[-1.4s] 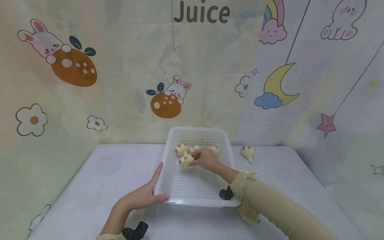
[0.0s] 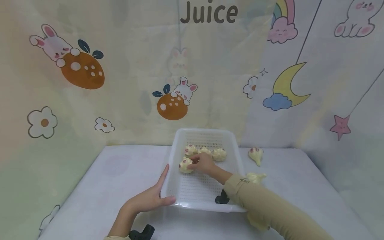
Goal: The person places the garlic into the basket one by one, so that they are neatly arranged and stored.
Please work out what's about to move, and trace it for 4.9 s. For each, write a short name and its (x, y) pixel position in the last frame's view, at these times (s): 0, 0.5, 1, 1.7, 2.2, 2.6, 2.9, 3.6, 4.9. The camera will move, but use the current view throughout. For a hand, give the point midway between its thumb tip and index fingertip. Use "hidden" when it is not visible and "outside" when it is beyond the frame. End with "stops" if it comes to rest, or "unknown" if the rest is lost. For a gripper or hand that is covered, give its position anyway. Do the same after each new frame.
right hand: (188, 164) (188, 165) (194, 161) (237, 147) (262, 159) (264, 170) (259, 182) (251, 196) (260, 196)

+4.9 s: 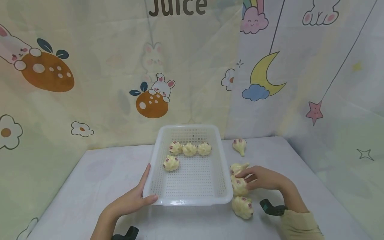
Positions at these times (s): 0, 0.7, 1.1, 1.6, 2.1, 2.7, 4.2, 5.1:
garlic bulb with purple spots: (239, 187) (246, 189) (247, 189) (245, 189) (243, 189) (243, 189) (245, 188) (240, 178)
right hand: (243, 185) (250, 187) (250, 187) (248, 188) (247, 191) (245, 191) (247, 186) (243, 177)

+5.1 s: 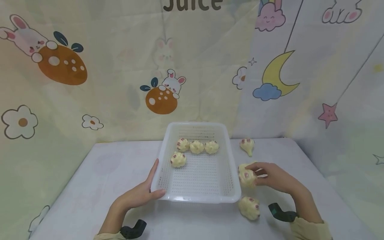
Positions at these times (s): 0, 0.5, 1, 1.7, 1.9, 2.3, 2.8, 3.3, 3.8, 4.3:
garlic bulb with purple spots: (248, 178) (247, 167) (247, 157) (234, 158) (228, 160) (223, 163) (215, 164) (210, 166) (209, 160) (204, 157)
right hand: (251, 177) (253, 166) (253, 158) (239, 159) (233, 163) (228, 166) (220, 166) (215, 168) (213, 161) (209, 156)

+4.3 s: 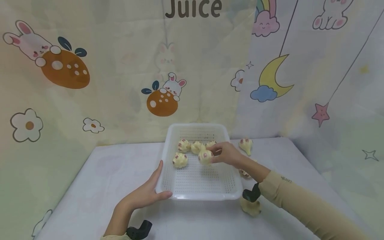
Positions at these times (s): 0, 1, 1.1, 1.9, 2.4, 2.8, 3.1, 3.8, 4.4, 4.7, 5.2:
garlic bulb with purple spots: (205, 157) (199, 153) (199, 153) (194, 165) (194, 164) (195, 163) (195, 163) stops
right hand: (210, 156) (203, 153) (202, 154) (198, 165) (197, 164) (199, 162) (200, 161) (200, 159) (200, 159) stops

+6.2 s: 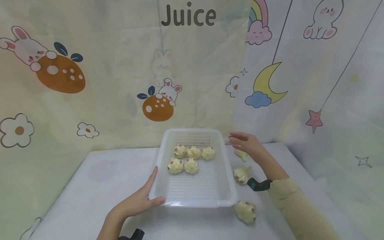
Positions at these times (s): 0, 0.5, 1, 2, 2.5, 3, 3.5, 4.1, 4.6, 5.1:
right hand: (232, 137) (253, 142) (257, 150) (249, 150) (248, 148) (243, 151) (243, 153) (241, 156) (244, 154) (247, 155)

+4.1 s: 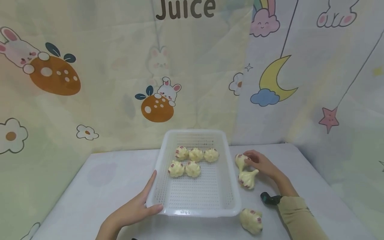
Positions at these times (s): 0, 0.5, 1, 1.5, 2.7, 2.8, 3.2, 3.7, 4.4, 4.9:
garlic bulb with purple spots: (242, 161) (246, 160) (249, 161) (249, 161) (252, 162) (252, 162) (254, 163) stops
right hand: (247, 158) (250, 156) (253, 157) (253, 158) (254, 161) (255, 161) (256, 162) (256, 162) (258, 163) (258, 165)

